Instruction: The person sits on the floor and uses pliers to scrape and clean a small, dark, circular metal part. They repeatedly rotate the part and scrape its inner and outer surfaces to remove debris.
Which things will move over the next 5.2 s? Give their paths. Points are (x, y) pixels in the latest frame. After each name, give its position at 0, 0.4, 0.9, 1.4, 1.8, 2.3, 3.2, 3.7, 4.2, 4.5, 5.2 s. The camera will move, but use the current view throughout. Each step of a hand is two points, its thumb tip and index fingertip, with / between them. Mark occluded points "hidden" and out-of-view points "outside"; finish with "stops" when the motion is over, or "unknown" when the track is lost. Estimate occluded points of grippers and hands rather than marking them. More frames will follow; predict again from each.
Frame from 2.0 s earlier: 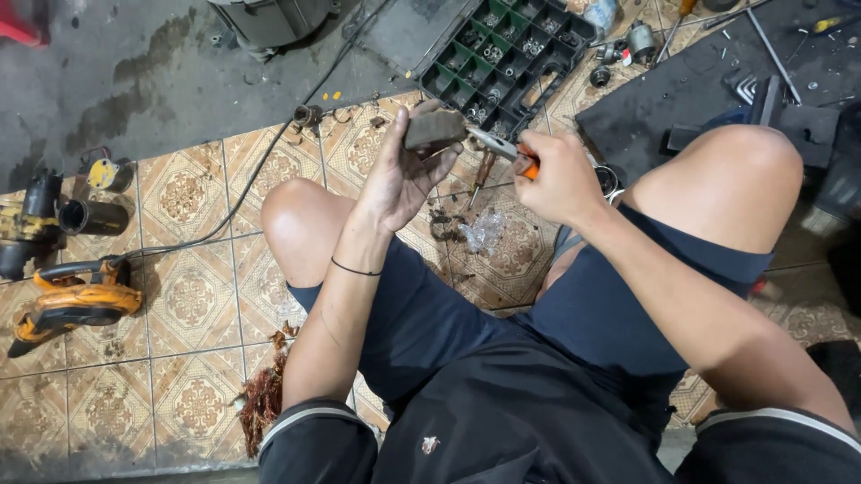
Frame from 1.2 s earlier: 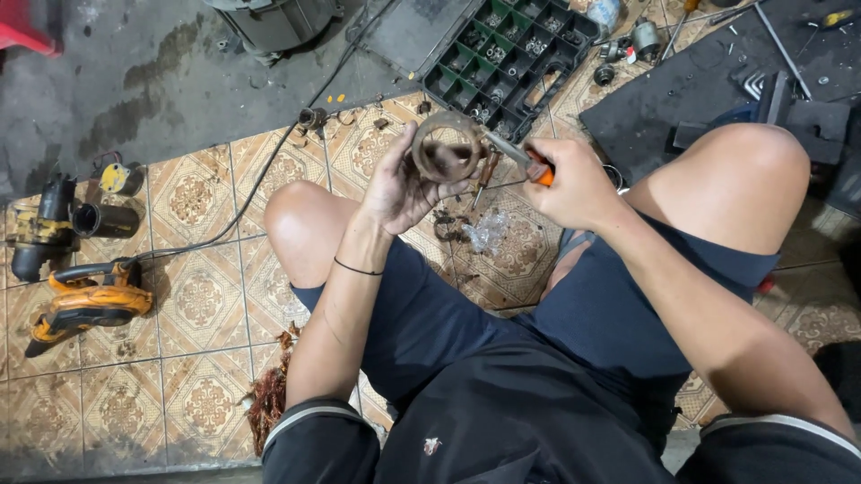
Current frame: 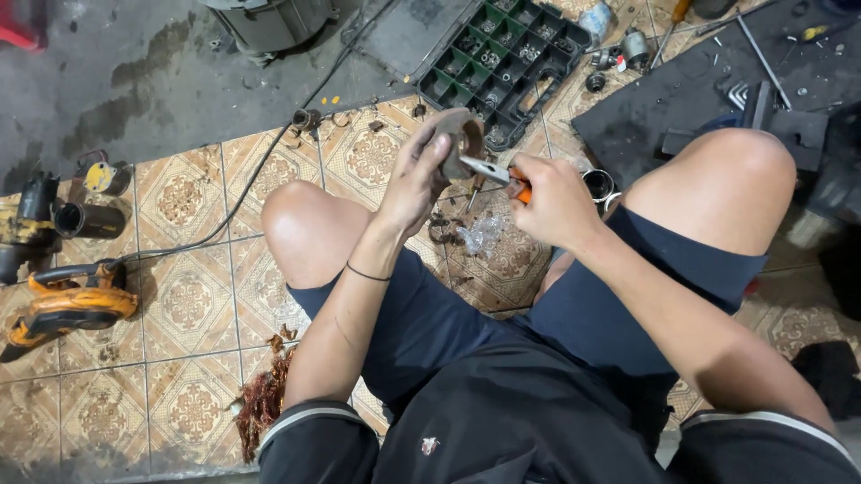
dark circular metal ring: (455, 144) (456, 143) (455, 144) (456, 142) (452, 143) (470, 149) (440, 145) (450, 155) (457, 160) (471, 162) (444, 165)
orange-handled needle-nose pliers: (511, 181) (524, 169) (524, 167) (510, 183) (530, 164) (512, 178) (572, 163) (508, 200) (517, 197) (532, 208) (550, 190)
left hand: (444, 136)/(461, 105) (429, 134)/(457, 107) (428, 137)/(455, 110) (449, 141)/(458, 103) (424, 129)/(458, 108) (462, 154)/(463, 110) (461, 165)/(439, 111) (465, 181)/(466, 131) (474, 186)/(470, 130) (481, 188)/(487, 136) (449, 182)/(445, 137)
right hand: (515, 206)/(522, 193) (523, 198)/(523, 166) (526, 188)/(532, 183) (513, 200)/(517, 189) (526, 187)/(531, 156) (513, 195)/(515, 182) (573, 194)/(573, 158) (508, 236)/(502, 187) (511, 226)/(505, 211) (535, 237)/(521, 230) (553, 216)/(546, 194)

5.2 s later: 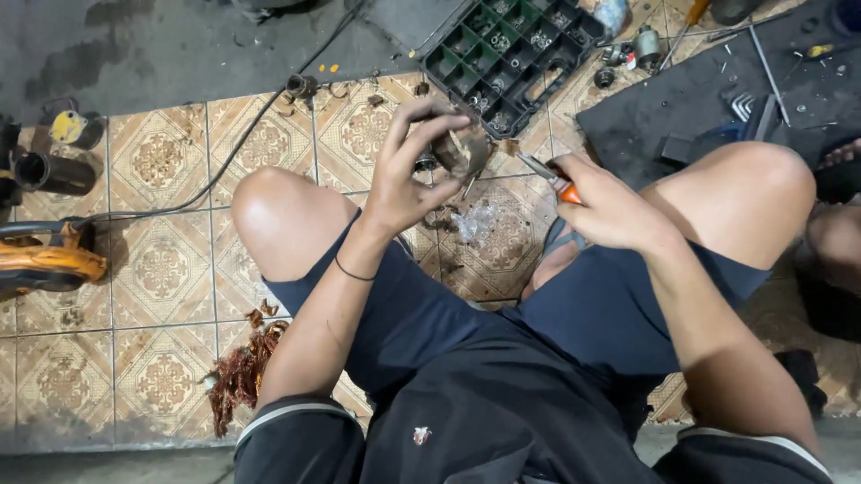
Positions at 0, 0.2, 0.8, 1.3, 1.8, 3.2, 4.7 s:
dark circular metal ring: (460, 147) (457, 150) (466, 167) (455, 164) (451, 161) (439, 160) (446, 164)
orange-handled needle-nose pliers: (560, 183) (563, 197) (554, 182) (535, 180) (530, 177) (509, 187) (539, 168)
left hand: (462, 165)/(466, 116) (458, 169)/(464, 129) (464, 187)/(478, 155) (457, 177)/(475, 153) (440, 173)/(466, 145) (447, 180)/(456, 120) (450, 178)/(458, 145)
right hand: (561, 210)/(555, 187) (572, 226)/(565, 195) (571, 214)/(560, 161) (553, 204)/(548, 170) (543, 199)/(538, 163) (523, 211)/(515, 194) (552, 185)/(541, 147)

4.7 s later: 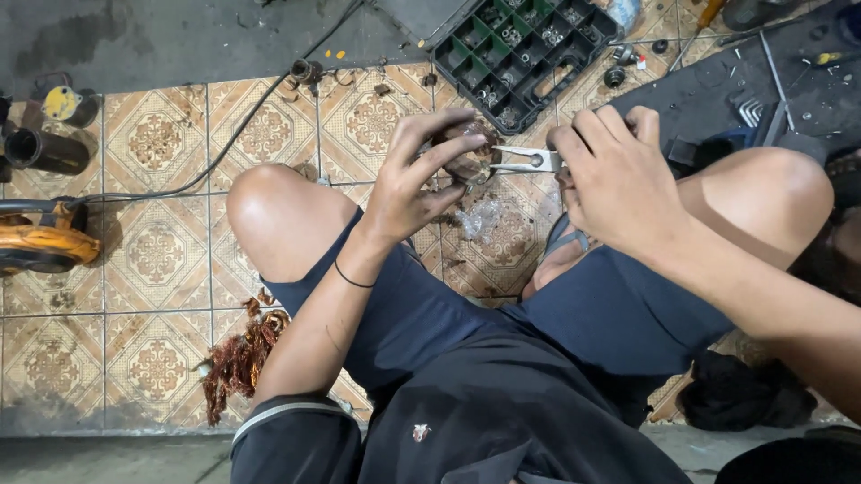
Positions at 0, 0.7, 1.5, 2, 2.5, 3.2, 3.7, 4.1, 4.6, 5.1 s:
dark circular metal ring: (465, 155) (475, 152) (482, 160) (484, 174) (487, 194) (493, 206) (491, 197) (500, 196) (479, 166) (482, 185)
orange-handled needle-nose pliers: (557, 163) (562, 183) (570, 195) (571, 186) (579, 193) (579, 197) (582, 201) (592, 200) (576, 182) (566, 190)
left hand: (467, 170)/(481, 136) (469, 161)/(487, 142) (484, 180)/(484, 139) (478, 205)/(479, 141) (476, 230)/(498, 163) (480, 241)/(504, 170) (499, 235)/(506, 160) (505, 229)/(514, 160) (488, 199)/(492, 135) (487, 216)/(504, 159)
right hand: (569, 181)/(561, 142) (572, 211)/(566, 193) (572, 223)/(577, 213) (604, 197)/(577, 165) (625, 188)/(594, 173) (628, 203)/(602, 201) (593, 222)/(594, 216) (613, 217)/(609, 214) (586, 215)/(577, 178) (582, 203)/(572, 179)

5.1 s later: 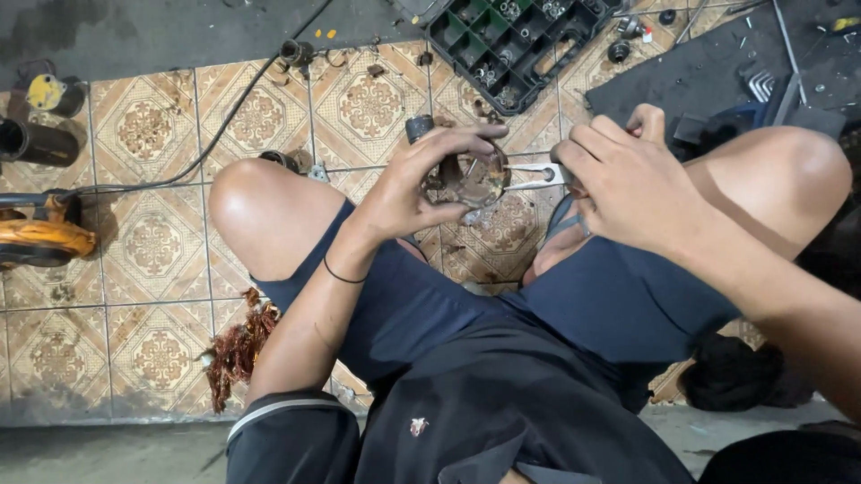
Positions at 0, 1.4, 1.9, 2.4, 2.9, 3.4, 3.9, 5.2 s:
dark circular metal ring: (475, 172) (483, 162) (480, 156) (480, 161) (485, 165) (491, 162) (464, 158) (476, 176)
orange-handled needle-nose pliers: (565, 175) (562, 169) (560, 166) (557, 191) (557, 198) (548, 201) (574, 192) (543, 206)
left hand: (480, 204)/(497, 145) (484, 202)/(489, 132) (491, 189)/(487, 119) (496, 197)/(494, 124) (505, 197)/(493, 127) (525, 213)/(484, 137) (484, 198)/(469, 122) (490, 198)/(491, 155)
right hand: (581, 188)/(570, 163) (574, 184)/(579, 182) (579, 184)/(575, 179) (550, 213)/(546, 214) (554, 216)/(551, 216) (540, 221)/(531, 214) (577, 212)/(576, 211) (529, 227)/(543, 218)

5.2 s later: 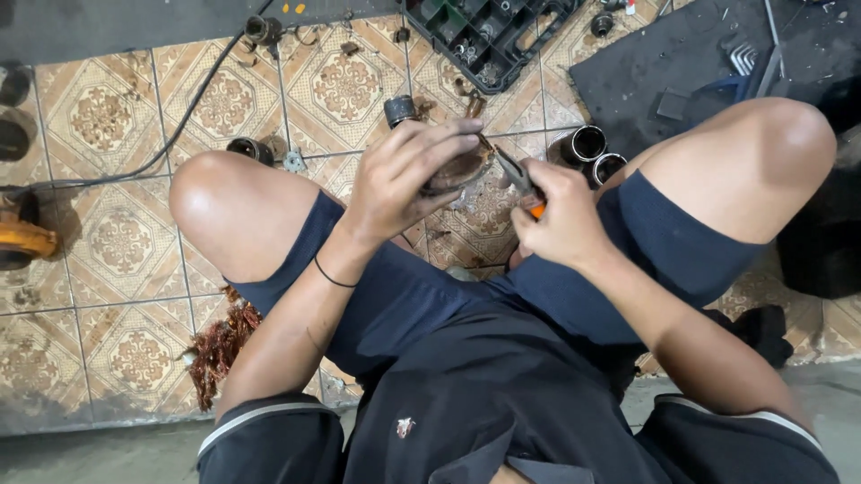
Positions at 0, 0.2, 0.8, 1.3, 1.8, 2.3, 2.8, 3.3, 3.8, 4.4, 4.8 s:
dark circular metal ring: (457, 164) (453, 165) (450, 179) (400, 152) (401, 174) (399, 164) (359, 122) (373, 123) (400, 151) (401, 152) (416, 160)
orange-handled needle-nose pliers: (527, 192) (525, 192) (528, 194) (550, 193) (500, 183) (498, 187) (511, 177) (505, 183) (494, 182) (494, 183) (507, 154)
left hand: (473, 187)/(472, 142) (467, 181)/(474, 147) (470, 187)/(486, 155) (404, 191)/(415, 100) (374, 200)/(447, 140) (414, 181)/(439, 135) (393, 167)/(380, 104) (357, 111)/(398, 92) (399, 153)/(435, 114) (432, 173)/(433, 119) (443, 192)/(435, 132)
right hand: (514, 214)/(528, 205) (518, 207)/(530, 205) (515, 216)/(535, 211) (543, 214)/(549, 198) (515, 210)/(494, 170) (500, 210)/(507, 201) (513, 192)/(514, 203) (505, 213)/(506, 193) (494, 214)/(477, 165) (499, 221)/(508, 212) (498, 190)/(507, 186)

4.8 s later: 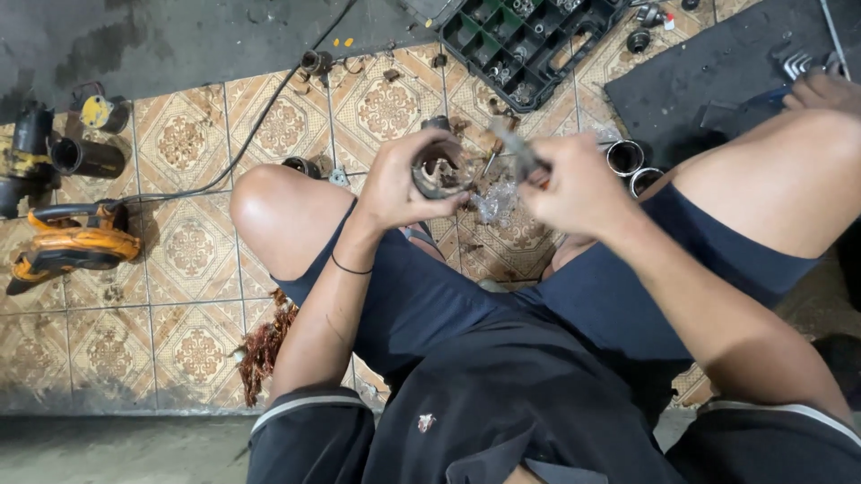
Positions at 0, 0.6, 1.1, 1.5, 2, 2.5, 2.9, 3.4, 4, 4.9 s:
dark circular metal ring: (441, 169) (444, 162) (461, 165) (471, 182) (459, 185) (451, 170) (433, 156) (446, 176) (461, 194) (455, 140)
orange-handled needle-nose pliers: (529, 164) (528, 161) (519, 167) (519, 184) (506, 192) (532, 179) (515, 192) (501, 193) (505, 204) (509, 199)
left hand: (466, 198)/(459, 144) (476, 183)/(457, 122) (487, 181)/(462, 128) (494, 204)/(475, 148) (488, 210)/(461, 152) (484, 189)/(458, 135) (447, 154)/(447, 138) (472, 181)/(467, 166) (472, 152)/(476, 176) (432, 125)/(466, 136)
right hand: (521, 198)/(529, 194) (505, 169)/(506, 170) (480, 167)/(486, 157) (484, 180)/(489, 172) (474, 188)/(482, 183) (496, 171)/(499, 159) (524, 221)/(511, 197) (508, 214)/(490, 162) (513, 222)/(490, 187) (507, 222)/(478, 208)

